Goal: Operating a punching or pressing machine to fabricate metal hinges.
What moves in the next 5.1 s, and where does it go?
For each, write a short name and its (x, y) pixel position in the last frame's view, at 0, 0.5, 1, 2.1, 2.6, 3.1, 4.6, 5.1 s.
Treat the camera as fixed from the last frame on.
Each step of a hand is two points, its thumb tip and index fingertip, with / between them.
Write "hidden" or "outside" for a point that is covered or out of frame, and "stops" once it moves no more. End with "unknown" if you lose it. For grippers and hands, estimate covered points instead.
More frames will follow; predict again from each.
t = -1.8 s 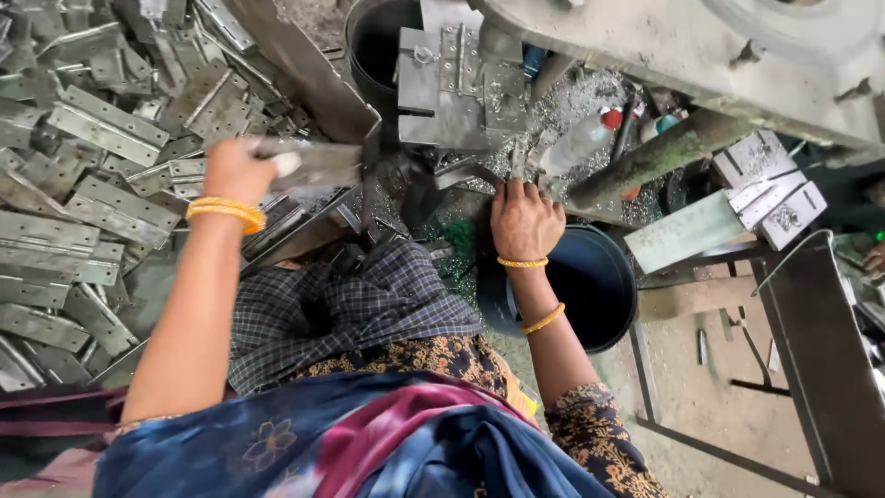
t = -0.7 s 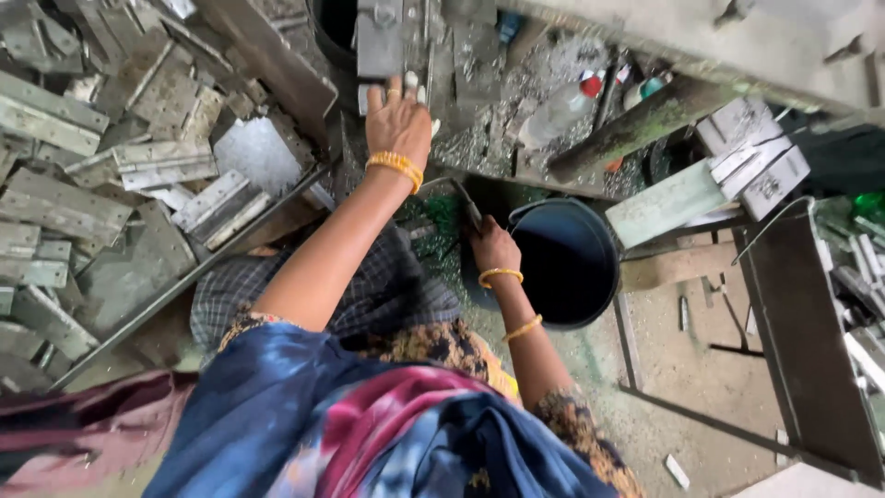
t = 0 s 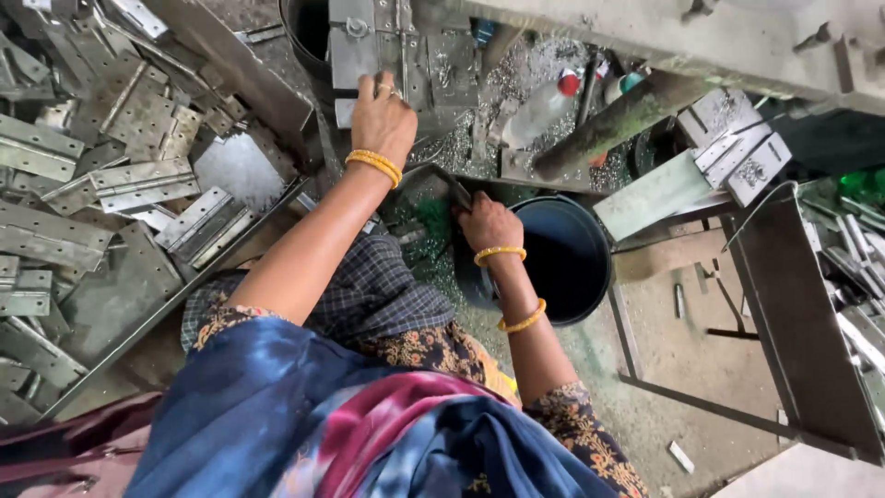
bent metal machine lever: (455, 188) (458, 185) (455, 202) (445, 186) (448, 185) (448, 188) (448, 204) (425, 180)
steel hinge: (398, 58) (399, 57) (393, 50) (400, 76) (417, 53) (395, 79) (377, 19) hidden
left hand: (402, 115)/(394, 117) (401, 110)/(393, 117) (397, 100)/(392, 99) (403, 120)/(385, 92) (431, 89)/(429, 82) (406, 127)/(394, 109) (394, 55)/(392, 40) (304, 173)/(288, 145)
right hand: (460, 213)/(478, 212) (459, 205)/(479, 206) (457, 220)/(472, 217) (444, 219)/(468, 207) (447, 216)/(468, 200) (451, 217)/(470, 206) (448, 223)/(466, 224) (443, 210)/(467, 201)

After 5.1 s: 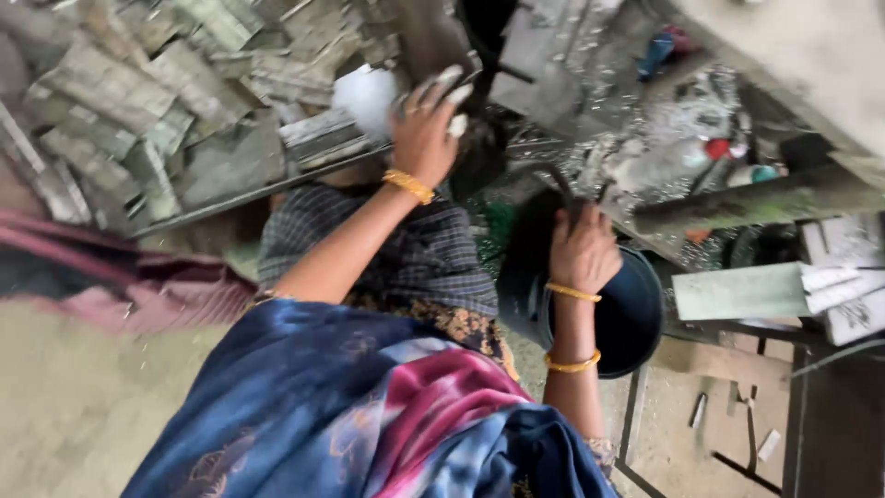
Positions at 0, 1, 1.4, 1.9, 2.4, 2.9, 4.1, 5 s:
bent metal machine lever: (557, 180) (575, 167) (573, 182) (550, 221) (551, 214) (546, 222) (567, 202) (557, 209)
steel hinge: (318, 131) (365, 114) (578, 67) (580, 68) (581, 47) (582, 46) (622, 70) (574, 71)
left hand: (457, 123)/(459, 91) (354, 98)/(356, 82) (570, 136)/(575, 115) (555, 115)/(551, 118) (555, 103)/(551, 96) (565, 90)/(557, 97) (621, 99)/(631, 87) (548, 117)/(543, 120)
right hand: (561, 214)/(587, 217) (580, 195)/(606, 201) (565, 207)/(595, 203) (542, 241)/(556, 244) (544, 235)/(556, 239) (537, 234)/(552, 239) (554, 219)/(581, 210) (552, 232)/(567, 237)

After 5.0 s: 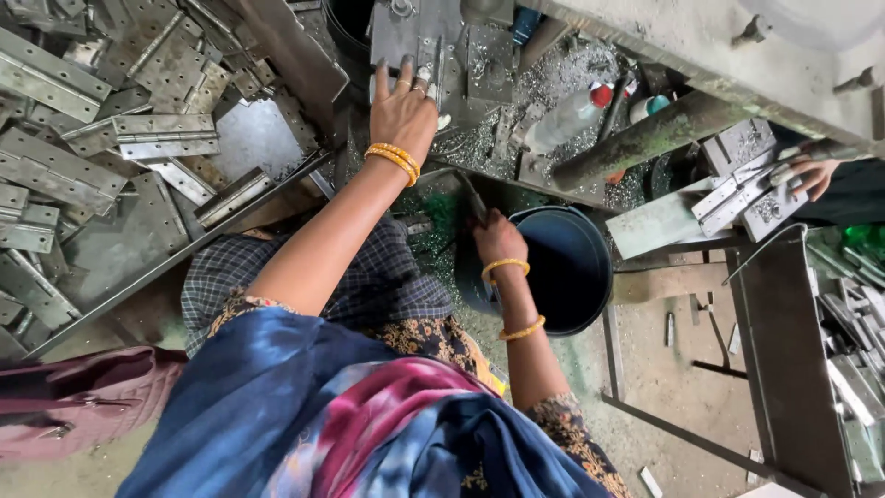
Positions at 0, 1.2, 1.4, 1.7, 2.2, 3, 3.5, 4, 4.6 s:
bent metal machine lever: (472, 195) (470, 211) (470, 194) (468, 198) (470, 206) (441, 164) (446, 164) (462, 158) (462, 206)
steel hinge: (434, 62) (438, 36) (429, 39) (437, 23) (435, 14) hidden hidden hidden hidden
steel hinge: (232, 198) (232, 198) (232, 198) (232, 198) (232, 198) (232, 198) (233, 185) (420, 40) (425, 50)
left hand: (425, 113)/(423, 116) (435, 84)/(433, 73) (430, 82)/(424, 84) (437, 67)/(430, 62) (439, 56)/(428, 28) (215, 207)/(208, 202) (229, 188)/(222, 185) (429, 105)/(420, 99) (421, 111)/(423, 109)
right hand: (473, 218)/(490, 218) (465, 222)/(481, 226) (470, 221)/(488, 226) (470, 218)/(487, 226) (463, 225)/(478, 228) (474, 178)/(482, 183) (475, 175)/(486, 181) (479, 173)/(493, 175) (462, 222)/(480, 223)

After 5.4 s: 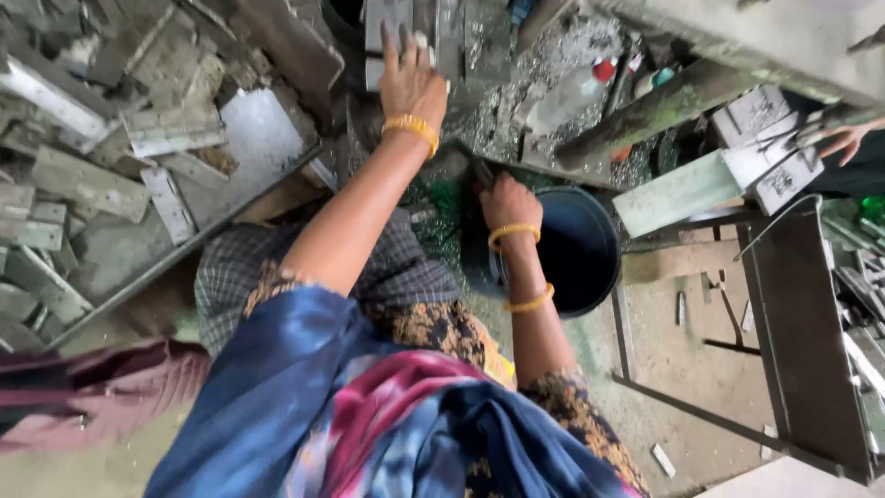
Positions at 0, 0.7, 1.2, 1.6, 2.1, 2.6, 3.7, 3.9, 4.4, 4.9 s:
bent metal machine lever: (478, 169) (469, 209) (467, 192) (465, 213) (471, 180) (467, 182) (471, 182) (468, 196) (469, 206) (459, 164)
steel hinge: (433, 30) (431, 26) (422, 22) (419, 9) (444, 93) (424, 72) (425, 34) (425, 21) (426, 22) hidden
left hand: (434, 94)/(426, 93) (433, 75)/(430, 72) (425, 49)/(423, 37) (423, 43)/(424, 24) (440, 125)/(448, 107) (434, 115)/(427, 106) (425, 83)/(422, 89) (424, 60)/(422, 60) (423, 47)/(419, 43) (214, 213)/(187, 198)
right hand: (480, 198)/(498, 200) (470, 230)/(484, 229) (472, 214)/(488, 219) (467, 229)/(481, 225) (467, 204)/(492, 191) (471, 211)/(490, 203) (475, 210)/(492, 207) (470, 218)/(485, 217) (466, 226)/(483, 219) (476, 192)/(500, 189)

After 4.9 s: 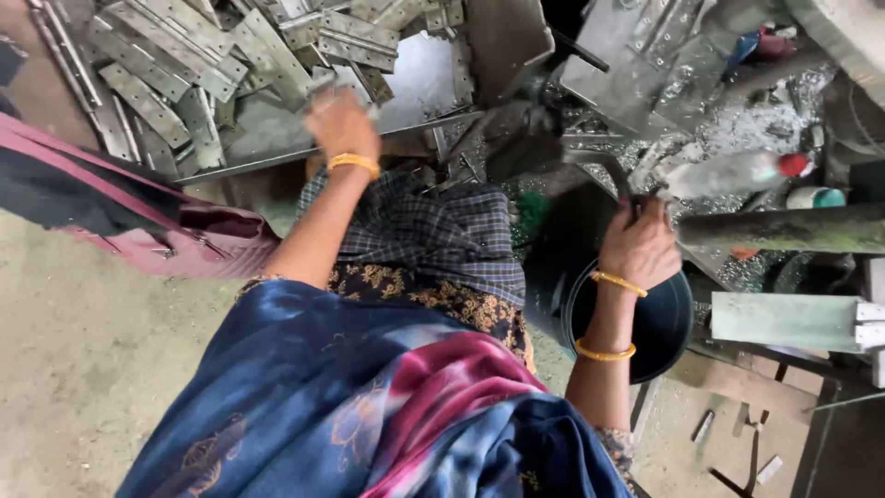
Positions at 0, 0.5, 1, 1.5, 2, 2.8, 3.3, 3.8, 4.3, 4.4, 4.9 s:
bent metal machine lever: (611, 167) (617, 169) (617, 169) (616, 169) (586, 207) (592, 189) (583, 205) (601, 186) (594, 196) (599, 187) (584, 197)
steel hinge: (346, 86) (320, 84) (521, 132) (670, 33) (663, 38) (665, 20) (665, 7) (633, 98) (649, 56) (634, 68) (657, 44)
left hand: (368, 111)/(354, 87) (327, 108)/(316, 98) (505, 156)/(514, 147) (614, 96)/(622, 74) (617, 94)/(616, 91) (622, 67)/(616, 70) (632, 38)/(632, 34) (600, 127)/(612, 105) (619, 102)/(615, 92) (606, 107)/(605, 87) (609, 102)/(613, 87)
right hand: (623, 201)/(647, 209) (549, 190)/(570, 178) (504, 181)/(531, 140) (608, 190)/(655, 169) (581, 229)/(593, 232) (587, 216)/(597, 226) (581, 222)/(593, 233) (602, 205)/(618, 213) (596, 209)/(613, 210) (598, 207)/(612, 212) (578, 227)/(586, 233)

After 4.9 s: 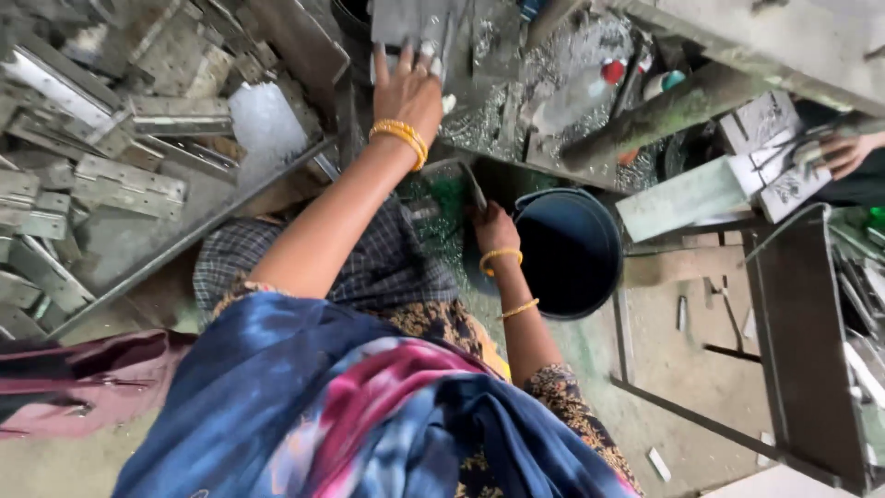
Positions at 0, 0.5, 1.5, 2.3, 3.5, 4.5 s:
bent metal machine lever: (473, 185) (483, 182) (471, 187) (464, 198) (445, 156) (471, 153)
steel hinge: (440, 41) (441, 51) (431, 31) (408, 10) hidden hidden
steel hinge: hidden hidden hidden hidden (159, 196) (441, 44)
left hand: (438, 101)/(437, 86) (441, 96)/(437, 86) (430, 77)/(427, 77) (418, 51)/(415, 20) (163, 221)/(150, 213) (437, 119)/(437, 108)
right hand: (477, 216)/(489, 218) (482, 209)/(500, 211) (470, 206)/(489, 207) (468, 223)/(485, 220) (476, 170)/(493, 177) (485, 175)/(506, 167)

